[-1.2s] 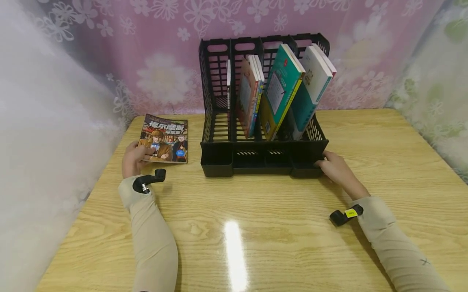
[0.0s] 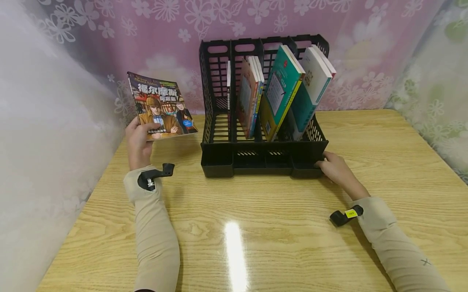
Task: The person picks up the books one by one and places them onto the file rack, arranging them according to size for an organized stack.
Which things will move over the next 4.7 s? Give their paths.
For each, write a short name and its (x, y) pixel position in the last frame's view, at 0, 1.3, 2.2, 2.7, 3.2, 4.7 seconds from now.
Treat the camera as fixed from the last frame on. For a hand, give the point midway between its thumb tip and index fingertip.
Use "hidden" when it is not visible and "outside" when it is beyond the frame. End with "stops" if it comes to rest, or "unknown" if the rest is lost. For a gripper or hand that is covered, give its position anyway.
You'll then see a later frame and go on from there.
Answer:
Sherlock Holmes comic book: (161, 106) (184, 75) (215, 73) (214, 80) (225, 82) (226, 88)
left hand: (162, 118) (187, 99) (215, 97) (217, 92) (230, 99) (232, 118)

